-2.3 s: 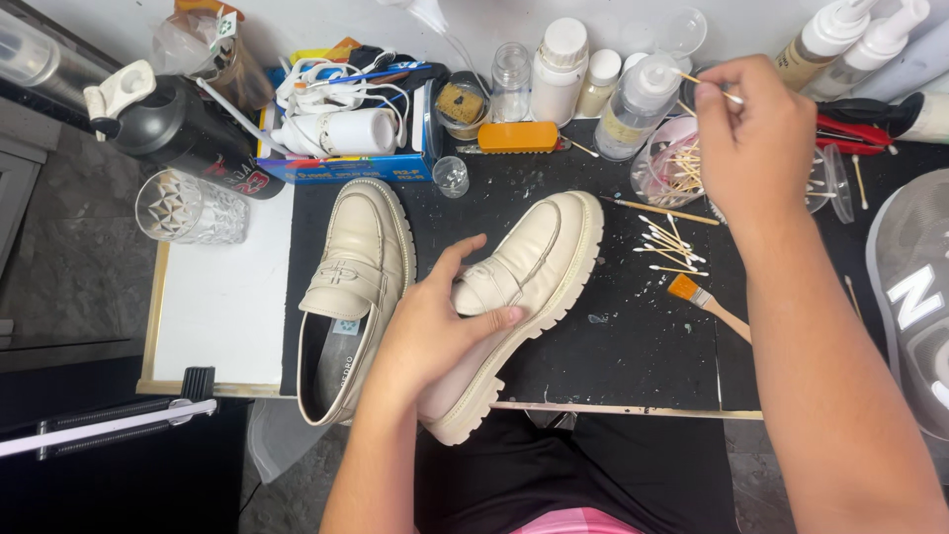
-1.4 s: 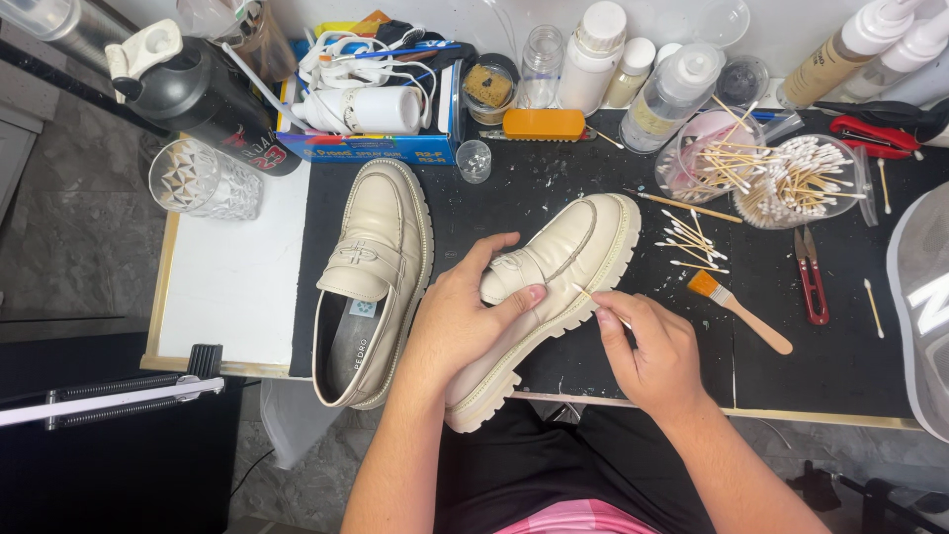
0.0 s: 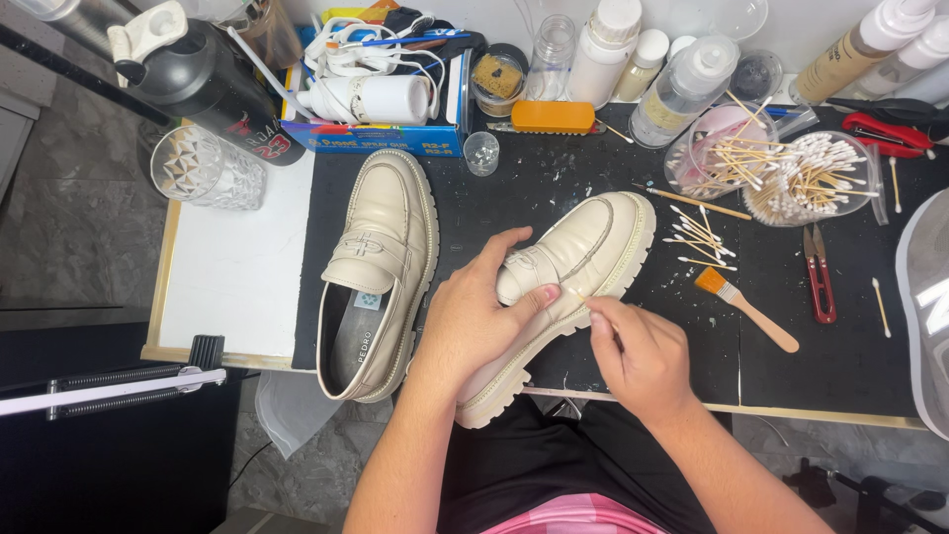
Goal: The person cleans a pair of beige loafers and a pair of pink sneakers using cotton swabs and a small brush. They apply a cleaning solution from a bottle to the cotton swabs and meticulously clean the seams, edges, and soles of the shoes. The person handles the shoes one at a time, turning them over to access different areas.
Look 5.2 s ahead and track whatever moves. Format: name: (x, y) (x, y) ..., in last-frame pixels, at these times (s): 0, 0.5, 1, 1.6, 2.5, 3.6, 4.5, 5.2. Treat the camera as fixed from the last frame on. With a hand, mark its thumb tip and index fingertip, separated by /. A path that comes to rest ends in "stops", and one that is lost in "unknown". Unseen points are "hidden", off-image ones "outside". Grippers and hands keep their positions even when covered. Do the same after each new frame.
cotton swab: (593, 307) (591, 306) (599, 303) (588, 305) (751, 68) (606, 305) (605, 286) (635, 257)
right hand: (596, 313)/(592, 299) (597, 314)/(594, 300) (600, 307)/(598, 294) (593, 311)/(589, 297) (757, 64)/(753, 69) (609, 306)/(608, 293) (609, 291)/(605, 277) (630, 265)/(628, 251)

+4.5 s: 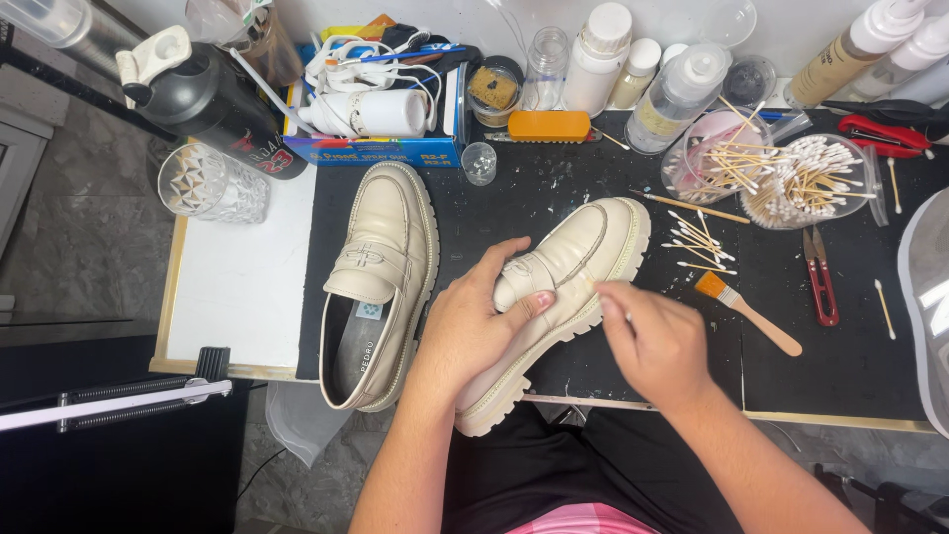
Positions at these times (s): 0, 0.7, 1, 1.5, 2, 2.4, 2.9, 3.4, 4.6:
cotton swab: (603, 292) (633, 263) (630, 279) (747, 102) (698, 173) (638, 258) (621, 272) (617, 283) (620, 328)
right hand: (608, 297)/(603, 283) (628, 270)/(625, 257) (626, 275)/(625, 262) (753, 92)/(742, 100) (699, 175)/(683, 170) (631, 259)/(629, 249) (636, 269)/(633, 261) (632, 282)/(630, 273) (606, 317)/(605, 308)

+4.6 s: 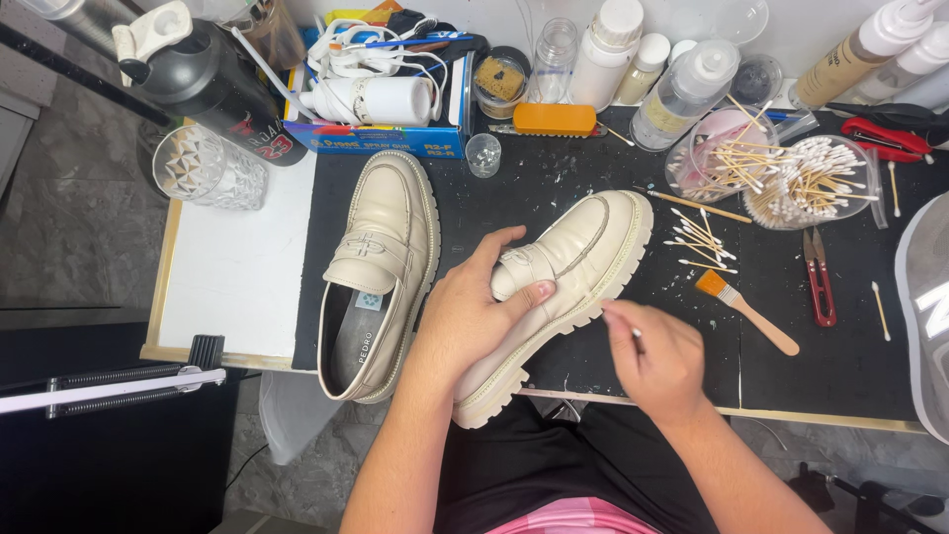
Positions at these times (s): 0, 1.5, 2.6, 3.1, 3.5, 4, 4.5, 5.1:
beige loafer: (552, 297) (548, 295) (553, 274) (556, 275) (557, 293) (560, 290) (557, 297) (558, 306)
cotton swab: (623, 322) (625, 271) (706, 267) (788, 162) (752, 73) (666, 230) (647, 284) (630, 299)
left hand: (553, 290)/(519, 230) (563, 357)/(500, 266) (525, 321)/(556, 236) (560, 339)/(555, 240) (562, 345)/(540, 255) (588, 327)/(562, 253) (589, 340)/(563, 262) (597, 349)/(560, 267)
right hand: (609, 311)/(608, 302) (622, 282)/(622, 268) (723, 276)/(711, 269) (778, 166)/(791, 164) (752, 75)/(754, 81) (661, 235)/(654, 225) (641, 298)/(641, 282) (627, 310)/(627, 294)

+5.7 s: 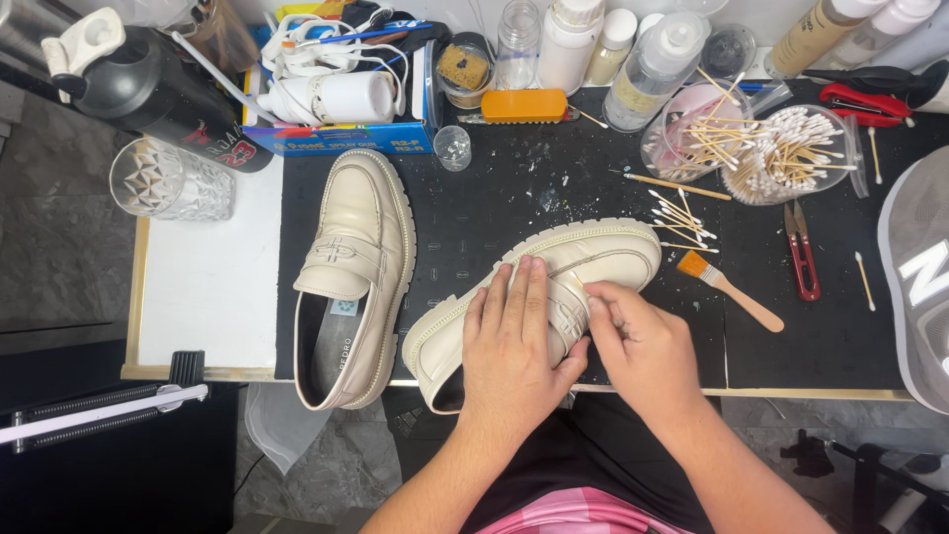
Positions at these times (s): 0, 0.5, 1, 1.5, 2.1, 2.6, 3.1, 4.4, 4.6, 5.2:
beige loafer: (537, 300) (537, 297) (537, 294) (533, 287) (525, 291) (531, 284) (505, 299) (262, 253) (262, 261) (285, 256)
cotton swab: (590, 292) (616, 282) (617, 296) (622, 293) (612, 292) (644, 281) (665, 285) (633, 277) (628, 279) (729, 273)
left hand: (580, 343)/(534, 261) (581, 342)/(534, 263) (574, 329)/(524, 244) (571, 316)/(516, 234) (565, 325)/(524, 237) (490, 294)/(489, 242) (428, 326)/(420, 256) (223, 278)/(228, 265) (241, 278)/(240, 269) (278, 275)/(273, 265)
right hand: (600, 301)/(597, 284) (612, 291)/(610, 279) (621, 294)/(619, 278) (616, 301)/(613, 288) (618, 303)/(615, 291) (643, 291)/(643, 285) (662, 291)/(664, 289) (636, 288)/(632, 286) (633, 289)/(628, 288) (712, 272)/(723, 267)

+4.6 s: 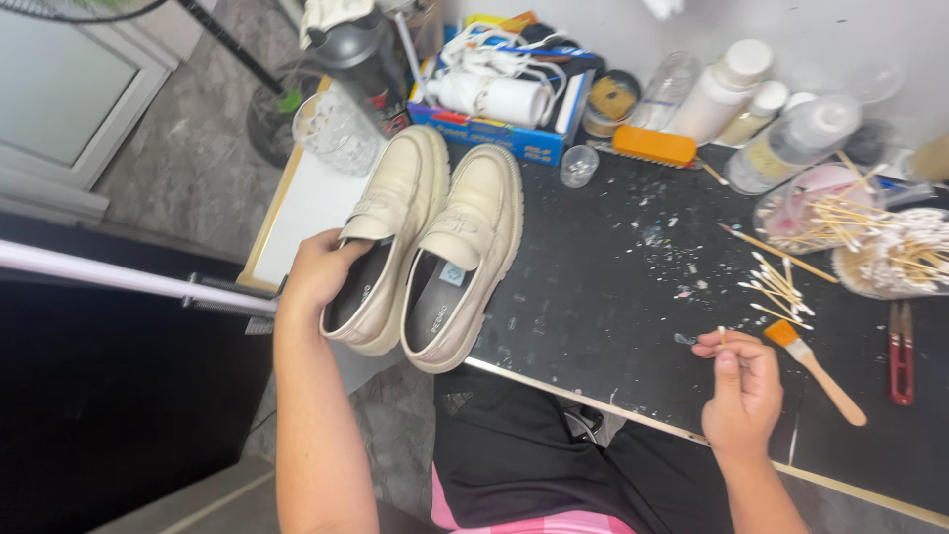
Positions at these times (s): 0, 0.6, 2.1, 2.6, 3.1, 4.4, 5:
beige loafer: (385, 234) (404, 236) (413, 241) stops
cotton swab: (722, 341) (833, 362) (885, 380) (885, 380) (885, 380) (885, 380) hidden
translucent white shoe bag: hidden outside hidden hidden hidden (688, 350) (715, 354)
pair of pink sneakers: hidden hidden hidden hidden hidden (679, 337) (700, 331)
left hand: (368, 243)/(365, 235) (395, 249)/(389, 240) (595, 346)/(600, 278) (622, 376)/(630, 310) (699, 415)/(711, 327) (553, 266)/(576, 261) (561, 262)/(571, 264)
right hand: (725, 351)/(720, 350) (814, 356)/(828, 355) unknown

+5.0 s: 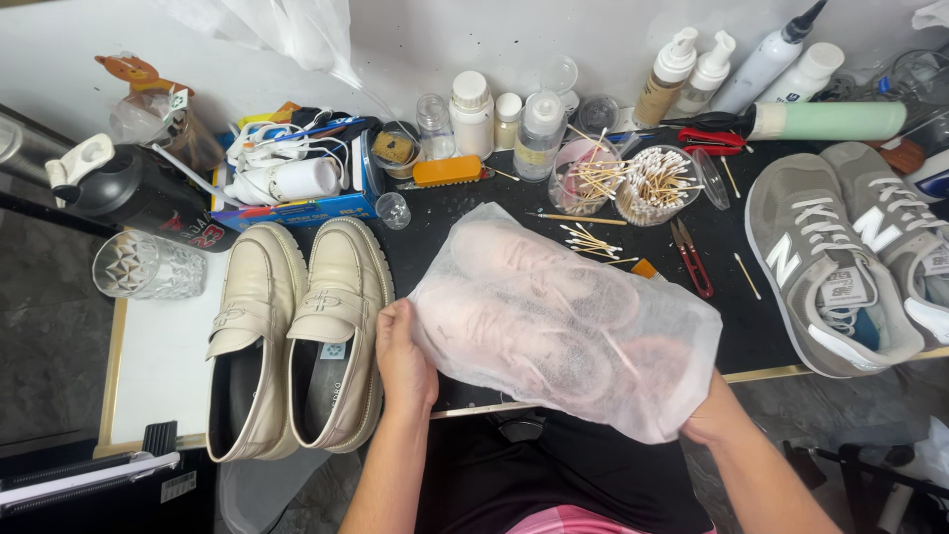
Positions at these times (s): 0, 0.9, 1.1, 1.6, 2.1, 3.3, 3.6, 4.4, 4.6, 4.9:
translucent white shoe bag: (560, 323) (570, 314) (566, 320) (573, 313) (428, 310) (160, 188) (89, 94) (128, 118) (133, 122) (132, 106)
pair of pink sneakers: (537, 311) (560, 314) (570, 316) (595, 313) (608, 309) (575, 317) (577, 318) (542, 305) (528, 301) (528, 304)
left hand: (401, 303)/(413, 301) (407, 299)/(416, 301) (392, 297)/(398, 298) (378, 268)/(396, 265) (247, 278)/(245, 265) (117, 204)/(87, 191) outside (91, 103)/(87, 109) (104, 105)/(107, 117) (99, 87)/(64, 94)
right hand: (649, 365)/(635, 336) (623, 339)/(618, 307) (642, 332)/(639, 299) (674, 337)/(671, 301) (678, 336)/(665, 308) (622, 344)/(627, 313) (644, 362)/(622, 342) (586, 347)/(584, 322) (559, 334)/(579, 315) (560, 332)/(576, 304)

